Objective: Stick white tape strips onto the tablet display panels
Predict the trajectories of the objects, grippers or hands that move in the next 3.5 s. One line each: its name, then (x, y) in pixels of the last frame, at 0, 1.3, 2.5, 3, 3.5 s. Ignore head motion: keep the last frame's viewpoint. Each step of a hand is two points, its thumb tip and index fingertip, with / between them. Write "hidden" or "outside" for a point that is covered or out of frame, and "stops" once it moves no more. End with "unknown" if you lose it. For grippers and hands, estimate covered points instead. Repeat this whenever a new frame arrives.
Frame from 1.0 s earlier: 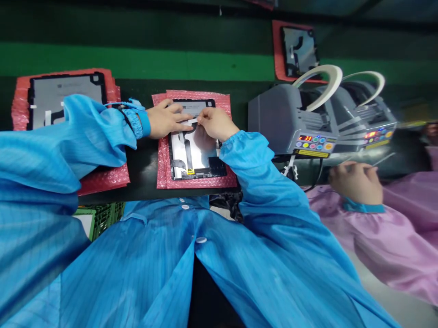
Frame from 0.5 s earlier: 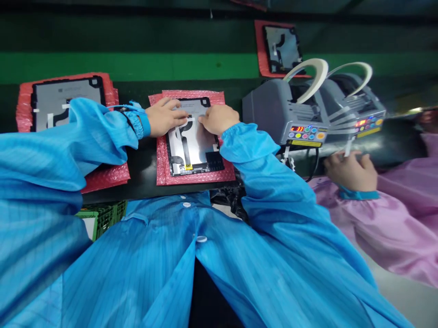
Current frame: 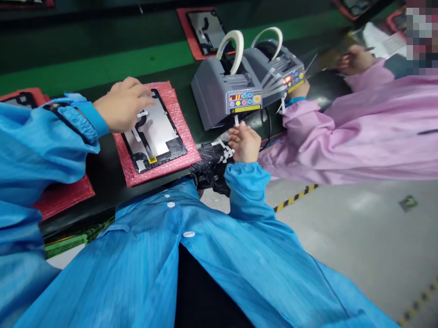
white tape strip: (237, 120) (218, 103) (180, 104) (179, 110) (171, 116)
white tape strip: hidden (196, 128) (172, 127) (173, 127) hidden
left hand: (139, 112)/(155, 106) (193, 124)/(189, 125) (166, 126)/(163, 129) (165, 128)/(159, 130) (163, 118)/(164, 121)
right hand: (238, 116)/(235, 130) (198, 128)/(221, 114) (170, 122)/(180, 108) (168, 126)/(180, 114) (170, 115)/(177, 119)

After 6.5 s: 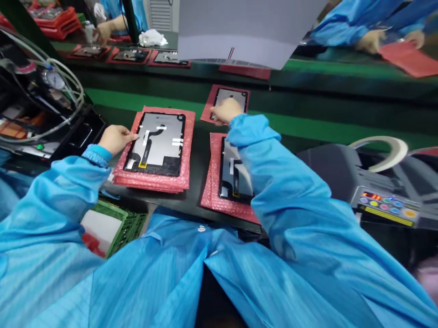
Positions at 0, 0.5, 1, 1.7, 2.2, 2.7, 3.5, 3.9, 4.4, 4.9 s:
tablet display panel on pink bubble wrap: (157, 143) (157, 142) (157, 142) (158, 138) (194, 83) (204, 79) stops
stack of panels in pink bubble wrap: (156, 155) (156, 155) (156, 155) (158, 148) (192, 94) (200, 87) stops
tablet display panel on pink bubble wrap: (229, 104) hidden hidden (251, 168) stops
white tape strip: hidden hidden hidden hidden hidden hidden (370, 220) (275, 163) (249, 156) (251, 157)
left hand: (138, 137)/(132, 141) (100, 179)/(93, 171) (141, 191)/(135, 186) (153, 151)/(150, 153) (171, 82)/(172, 78) (187, 75)/(192, 73) (243, 161)/(244, 158) (241, 168)/(245, 157) (248, 140)/(241, 142) (240, 171)/(248, 159)

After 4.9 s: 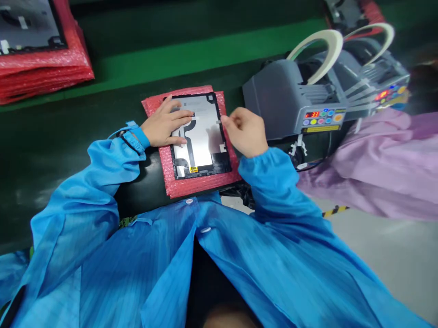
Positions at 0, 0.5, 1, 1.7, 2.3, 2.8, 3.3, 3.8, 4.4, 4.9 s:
white tape strip: hidden (299, 133) (324, 135) (258, 114) (252, 109) (240, 112) (230, 116) (221, 126) (215, 129) (213, 130)
white tape strip: hidden hidden (300, 136) (234, 141) (227, 133) (222, 135) (218, 136) stops
left hand: (189, 142)/(194, 120) (205, 133)/(213, 112) (208, 131)/(206, 124) (228, 136)/(220, 139) (220, 130)/(215, 135) (215, 132)/(208, 136) (213, 135)/(205, 135) (219, 123)/(212, 126) (213, 126)/(207, 130) (213, 130)/(208, 134)
right hand: (216, 117)/(228, 128) (308, 133)/(298, 145) (313, 135)/(314, 143) (234, 140)/(262, 127) (228, 130)/(254, 119) (223, 132)/(242, 118) (217, 131)/(235, 121) (228, 121)/(228, 130) (216, 127)/(221, 131) (213, 131)/(225, 131)

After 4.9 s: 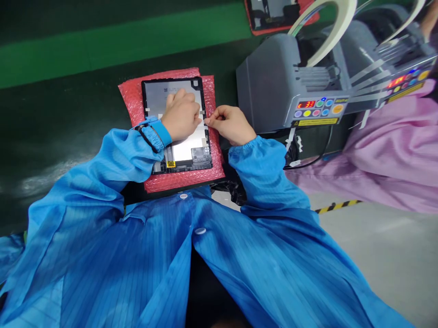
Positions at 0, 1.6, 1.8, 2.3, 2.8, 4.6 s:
white tape strip: (202, 121) (80, 143) stops
white tape strip: hidden hidden (289, 134) (289, 134) (239, 119) (172, 104)
left hand: (199, 120)/(193, 125) (49, 153)/(33, 141) (95, 139)/(96, 126) (167, 113)/(168, 110) (169, 121)/(174, 117) (117, 62)/(129, 69)

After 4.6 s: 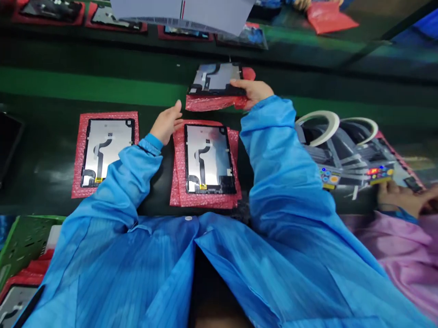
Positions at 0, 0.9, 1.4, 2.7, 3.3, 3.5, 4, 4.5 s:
white tape strip: hidden (301, 187) (234, 155) hidden hidden hidden hidden hidden
white tape strip: hidden hidden hidden (300, 188) (330, 197) (330, 193) (299, 174) (263, 152)
white tape strip: hidden hidden hidden hidden (301, 182) (301, 184) (273, 183) (235, 164)
left hand: (181, 105)/(183, 110) (184, 172)/(173, 179) (201, 166)/(205, 154) (207, 161)/(210, 148) (226, 159)/(218, 150) (231, 161)/(218, 154) (262, 175)/(249, 170) (236, 161)/(223, 162)

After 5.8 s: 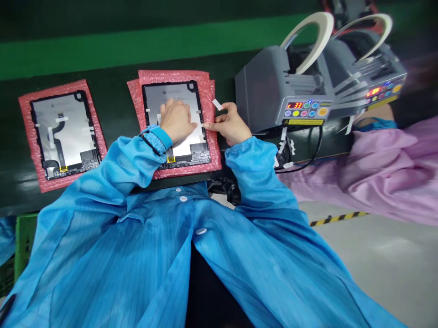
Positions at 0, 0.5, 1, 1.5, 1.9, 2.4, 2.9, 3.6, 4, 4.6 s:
tablet display panel on pink bubble wrap: (176, 124) (176, 124) (176, 124) (176, 124) (176, 124) (176, 124) (175, 126) (95, 125) (61, 140) (61, 140)
white tape strip: (217, 105) (204, 116) (200, 116) (199, 119) (200, 120) (197, 120) stops
left hand: (194, 123)/(187, 122) (197, 111)/(193, 115) (195, 112)/(191, 118) (193, 114)/(189, 120) (192, 118)/(190, 119) (175, 116)/(171, 108) (142, 118)/(143, 125) (52, 128)/(63, 129) (39, 135)/(39, 136) (173, 127)/(174, 124)
right hand: (204, 113)/(221, 108) (202, 112)/(207, 120) (199, 114)/(205, 119) (200, 120)/(204, 122) (195, 122)/(210, 120) (198, 114)/(211, 117) (198, 111)/(208, 116) unknown

